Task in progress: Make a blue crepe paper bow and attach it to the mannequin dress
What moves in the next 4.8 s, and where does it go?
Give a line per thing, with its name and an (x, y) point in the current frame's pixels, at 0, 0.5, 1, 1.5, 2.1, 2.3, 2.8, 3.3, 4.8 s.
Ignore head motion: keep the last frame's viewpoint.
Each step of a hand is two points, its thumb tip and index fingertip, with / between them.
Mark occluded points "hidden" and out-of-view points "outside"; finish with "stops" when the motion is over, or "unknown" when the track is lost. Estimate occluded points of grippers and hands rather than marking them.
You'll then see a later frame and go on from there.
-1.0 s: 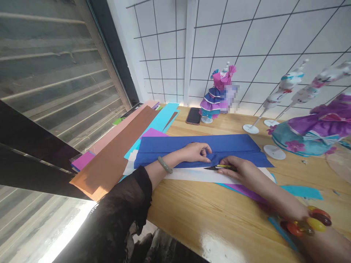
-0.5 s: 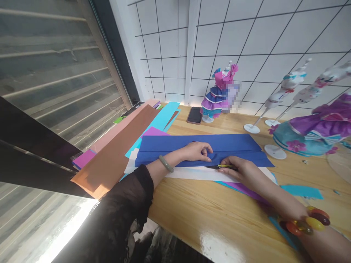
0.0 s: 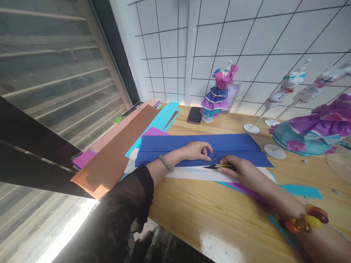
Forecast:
blue crepe paper sheet: (215, 148) (215, 148) (215, 148) (215, 148) (214, 148) (215, 148) (215, 148) (214, 148) (205, 150)
yellow-handled thread snips: (217, 167) (216, 166) (215, 166) (213, 166) (210, 166) (211, 166) (209, 166) stops
left hand: (212, 161)/(212, 154) (212, 161)/(212, 154) (212, 161)/(212, 154) (211, 161)/(212, 154) (211, 161)/(212, 154) (211, 161)/(211, 155) (210, 160)/(211, 155) (210, 159)/(211, 153) (195, 159)/(192, 159)
right hand: (218, 169)/(220, 168) (217, 168)/(219, 168) (217, 169)/(218, 168) (214, 168)/(216, 168) (211, 169)/(212, 168) (211, 169)/(213, 168) (210, 169)/(211, 167) stops

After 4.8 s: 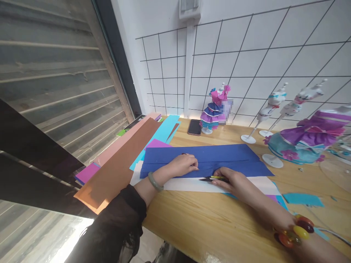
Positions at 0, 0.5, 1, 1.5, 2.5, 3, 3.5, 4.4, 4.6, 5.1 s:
yellow-handled thread snips: (212, 178) (211, 177) (210, 177) (210, 177) (207, 177) (206, 178) (204, 178) (201, 178) stops
right hand: (214, 181)/(215, 180) (212, 180)/(214, 180) (211, 179)/(212, 179) (211, 179)/(213, 180) (207, 180)/(209, 179) (207, 180)/(209, 179) (205, 180)/(207, 179) (203, 181)/(204, 180) stops

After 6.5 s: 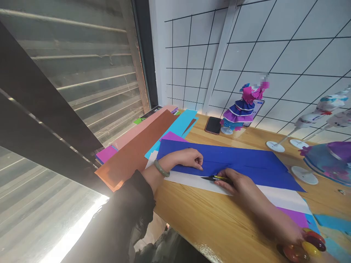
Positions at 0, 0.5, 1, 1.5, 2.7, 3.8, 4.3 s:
yellow-handled thread snips: (216, 178) (215, 178) (216, 178) (212, 176) (208, 176) (206, 177) (205, 177)
left hand: (202, 172)/(199, 167) (202, 171)/(199, 168) (202, 171)/(200, 167) (202, 171)/(199, 167) (202, 171)/(200, 167) (198, 166)/(197, 162) (186, 168)/(185, 164)
right hand: (217, 181)/(218, 179) (217, 181)/(218, 180) (217, 180)/(218, 179) (214, 179)/(214, 178) (210, 179)/(211, 178) (207, 180)/(207, 178) (206, 180)/(207, 178)

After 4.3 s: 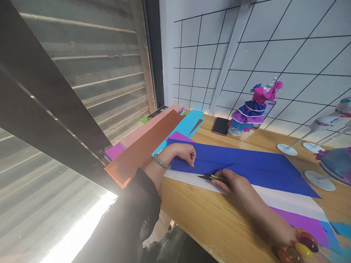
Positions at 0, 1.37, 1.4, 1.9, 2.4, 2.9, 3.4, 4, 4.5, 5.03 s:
yellow-handled thread snips: (213, 178) (211, 176) (211, 176) (208, 176) (208, 177) (206, 176) (204, 176) (203, 175) (202, 175) (201, 175)
right hand: (214, 180)/(214, 179) (211, 179)/(212, 179) (212, 179)/(212, 179) (209, 179)/(210, 178) (209, 180)/(210, 179) (207, 179)/(208, 178) (205, 179)/(206, 178) (204, 179)/(205, 178) (203, 178)/(204, 177) (201, 178)/(203, 177)

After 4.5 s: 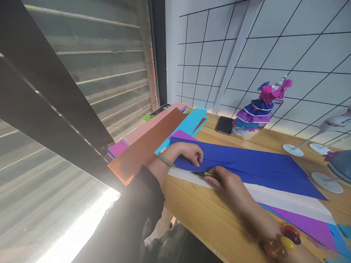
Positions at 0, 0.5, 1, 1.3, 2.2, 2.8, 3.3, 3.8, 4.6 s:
blue crepe paper sheet: (230, 161) (230, 161) (231, 161) (232, 162) (229, 160) (237, 158) (223, 154) (232, 157) (247, 159)
yellow-handled thread snips: (206, 174) (204, 173) (204, 174) (213, 182) outside outside (309, 156) (293, 154) (254, 187)
left hand: (198, 168)/(200, 164) (198, 168)/(200, 164) (199, 168)/(200, 164) (201, 167)/(200, 162) (212, 149)/(208, 144) (218, 145)/(212, 145) (206, 141)/(199, 141) (221, 146)/(214, 145) (210, 171)/(206, 165)
right hand: (207, 177)/(208, 176) (205, 177)/(206, 176) (205, 177)/(206, 177) (214, 185)/(216, 185) outside outside (301, 158)/(293, 151) (299, 160)/(296, 148) (262, 191)/(243, 177)

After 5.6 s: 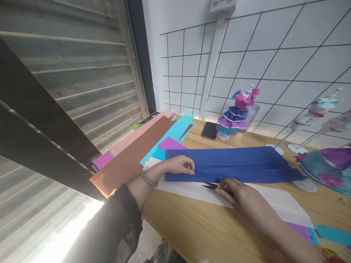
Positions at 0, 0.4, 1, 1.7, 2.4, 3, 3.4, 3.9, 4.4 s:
yellow-handled thread snips: (218, 187) (217, 186) (221, 187) (214, 184) (202, 183) (201, 182) (202, 182) (201, 181) (199, 182)
left hand: (195, 176)/(193, 173) (195, 175)/(193, 172) (196, 174)/(193, 172) (196, 173)/(194, 171) (192, 179)/(198, 168) stops
right hand: (219, 189)/(221, 193) (218, 189)/(220, 192) (221, 189)/(223, 192) (213, 187)/(216, 185) (202, 185)/(205, 182) (201, 184)/(203, 184) (201, 184)/(205, 185) (201, 184)/(204, 185) (198, 185)/(201, 184)

